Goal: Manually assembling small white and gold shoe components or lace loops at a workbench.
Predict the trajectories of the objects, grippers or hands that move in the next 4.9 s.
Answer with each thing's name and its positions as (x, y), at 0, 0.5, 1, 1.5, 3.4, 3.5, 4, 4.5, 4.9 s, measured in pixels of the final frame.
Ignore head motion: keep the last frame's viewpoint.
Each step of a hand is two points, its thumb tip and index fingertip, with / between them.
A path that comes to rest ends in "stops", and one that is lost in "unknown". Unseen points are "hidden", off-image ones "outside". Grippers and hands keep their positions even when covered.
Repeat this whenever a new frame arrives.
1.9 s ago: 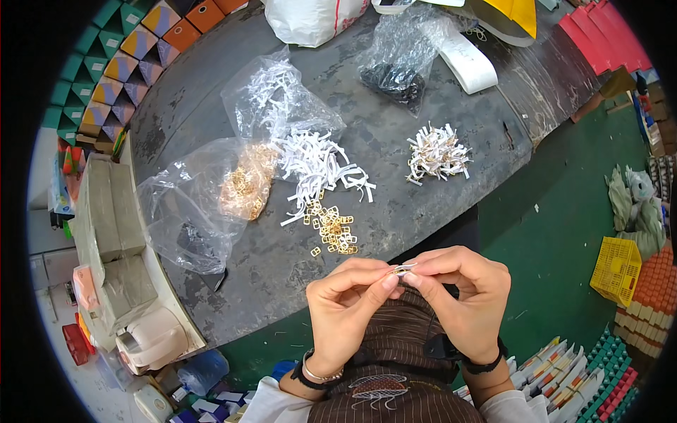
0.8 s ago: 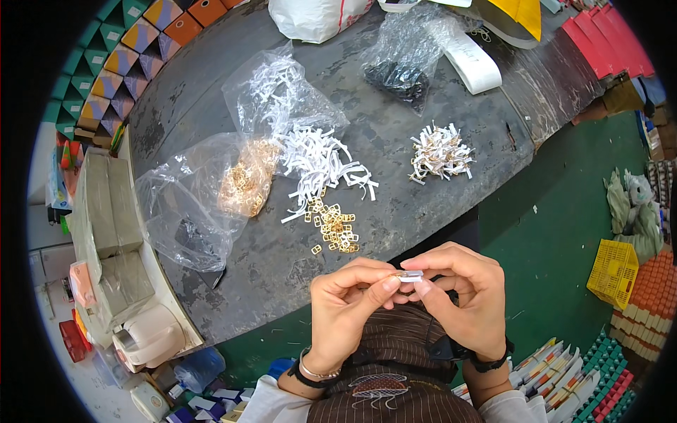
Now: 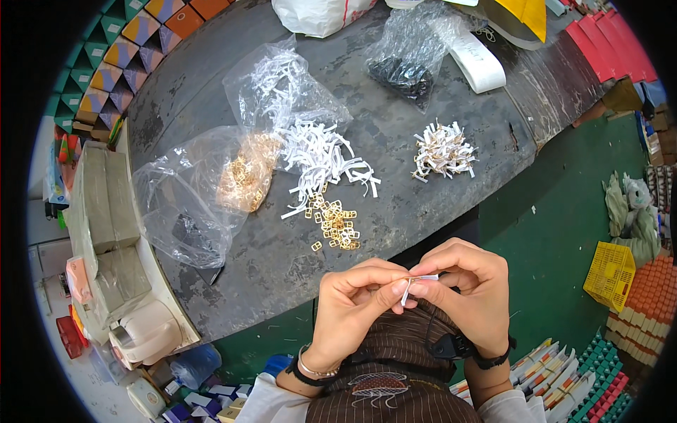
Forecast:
white strip with gold buckle: (413, 281) (412, 280) (408, 270) (399, 276) (397, 275) (399, 277) (406, 287) (416, 285) (416, 285)
left hand: (402, 284)/(413, 277) (407, 290)/(415, 270) (401, 278)/(408, 264) (394, 277)/(399, 270) (390, 281)/(387, 273) (392, 284)/(388, 277) (397, 295)/(396, 285) (399, 295)/(403, 281) (402, 282)/(406, 272)
right hand: (413, 283)/(413, 268) (420, 273)/(417, 260) (417, 269)/(414, 256) (414, 276)/(415, 279) (403, 282)/(411, 278) (405, 286)/(415, 280) (411, 292)/(417, 294) (420, 280)/(418, 278) (423, 283)/(421, 277)

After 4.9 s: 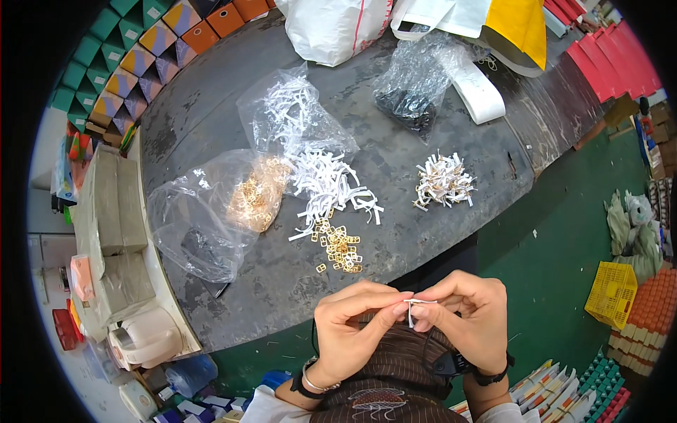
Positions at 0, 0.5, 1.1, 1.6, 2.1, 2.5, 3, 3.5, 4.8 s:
white strip with gold buckle: (413, 306) (411, 291) (414, 295) (417, 293) (420, 301) (419, 299) (417, 297) (413, 301) (420, 253)
left hand: (400, 303)/(404, 294) (402, 300)/(407, 295) (407, 304)/(403, 296) (408, 305)/(406, 299) (406, 308)/(403, 306) (408, 304)/(402, 305) (418, 308)/(414, 289) (410, 306)/(401, 300) (400, 263)/(399, 258)
right hand: (418, 304)/(417, 299) (414, 317)/(429, 279) (420, 300)/(427, 291) (418, 300)/(431, 280) (421, 304)/(417, 285) (427, 295)/(423, 284) (429, 292)/(424, 286) (424, 299)/(422, 295) (430, 250)/(428, 249)

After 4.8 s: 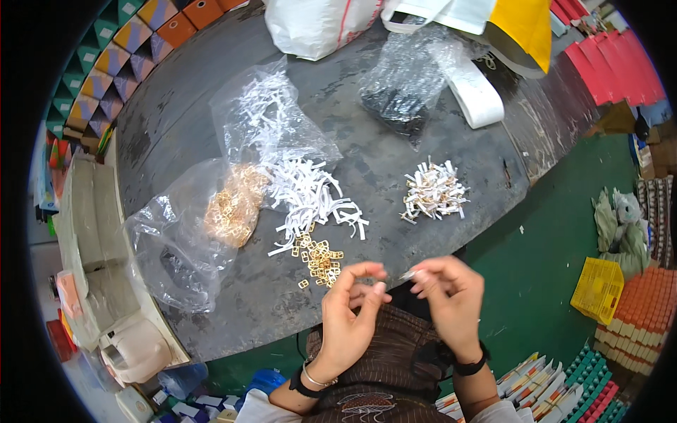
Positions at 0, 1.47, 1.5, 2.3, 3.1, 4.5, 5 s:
small gold buckle: hidden (349, 255) (351, 256) (345, 270) (341, 286) (387, 322) (387, 321)
short white strip: hidden hidden hidden hidden (359, 281) (386, 321) (389, 320)
left hand: (387, 287)/(386, 281) outside outside (337, 270)/(343, 266) (328, 284)/(336, 280) (370, 319)/(379, 318) (355, 319)/(361, 310)
right hand: (419, 272)/(417, 270) (357, 259)/(359, 252) (358, 261)/(361, 253) (365, 266)/(367, 254) (375, 268)/(375, 266) (396, 317)/(391, 312) (363, 316)/(355, 309)

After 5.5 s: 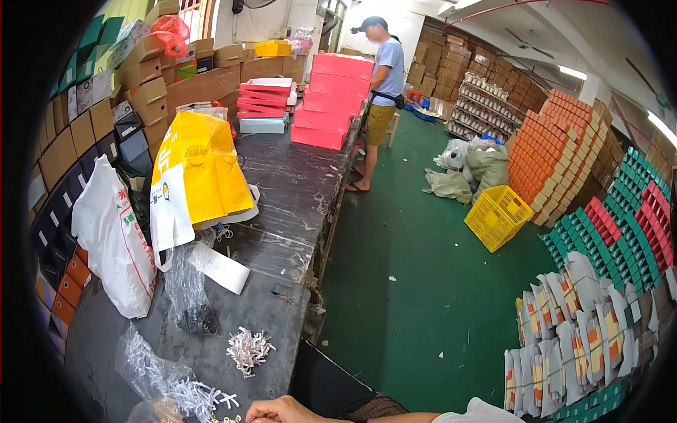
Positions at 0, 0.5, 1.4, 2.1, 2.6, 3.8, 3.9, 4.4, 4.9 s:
right hand: (260, 421)/(252, 421) outside outside/(266, 422) outside outside outside outside outside outside/(263, 422)

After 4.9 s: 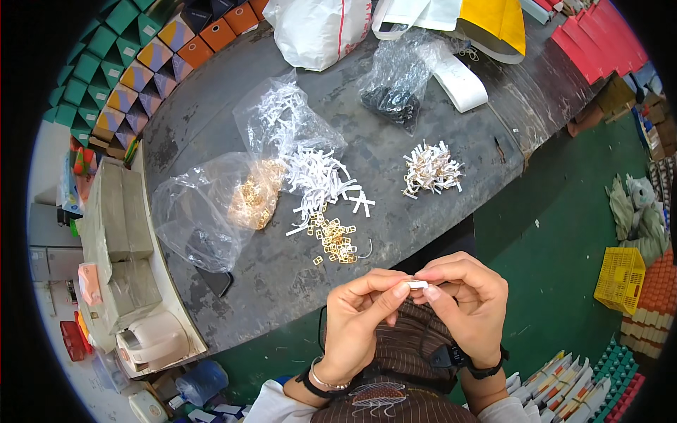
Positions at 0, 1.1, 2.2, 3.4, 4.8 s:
short white strip: (418, 284) (418, 283) hidden (390, 278) (382, 274)
left hand: (402, 289)/(410, 279) (401, 279)/(415, 277) (398, 268)/(404, 261) (400, 276)/(399, 273) (391, 269)/(390, 266)
right hand: (425, 289)/(423, 272) (421, 282)/(424, 272) (417, 256)/(417, 253) (415, 276)/(417, 272) (407, 274)/(409, 282)

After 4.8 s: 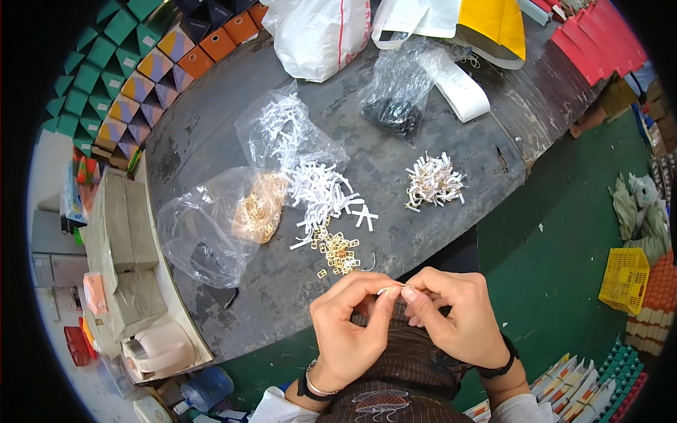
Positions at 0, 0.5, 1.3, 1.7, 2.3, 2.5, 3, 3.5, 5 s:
small gold buckle: hidden (404, 292) (408, 291) (414, 287) (418, 307) (419, 309) (414, 301) stops
short white strip: (385, 291) (390, 293) (397, 292) (404, 292) (412, 312) (413, 313) (412, 316) (421, 296) (414, 287)
left hand: (394, 287)/(394, 284) (386, 288)/(381, 297) (392, 291)/(391, 292) (401, 295)/(398, 285) (415, 314)/(406, 308) (416, 314)/(408, 310) (402, 297)/(409, 290) (403, 303)/(401, 294) (406, 306)/(397, 298)
right hand: (410, 292)/(411, 298) (410, 296)/(415, 304) (409, 296)/(416, 303) (411, 292)/(415, 294) (418, 301)/(418, 309) (419, 307)/(418, 311) (415, 303)/(413, 307) (408, 308)/(416, 293) (412, 294)/(422, 272)

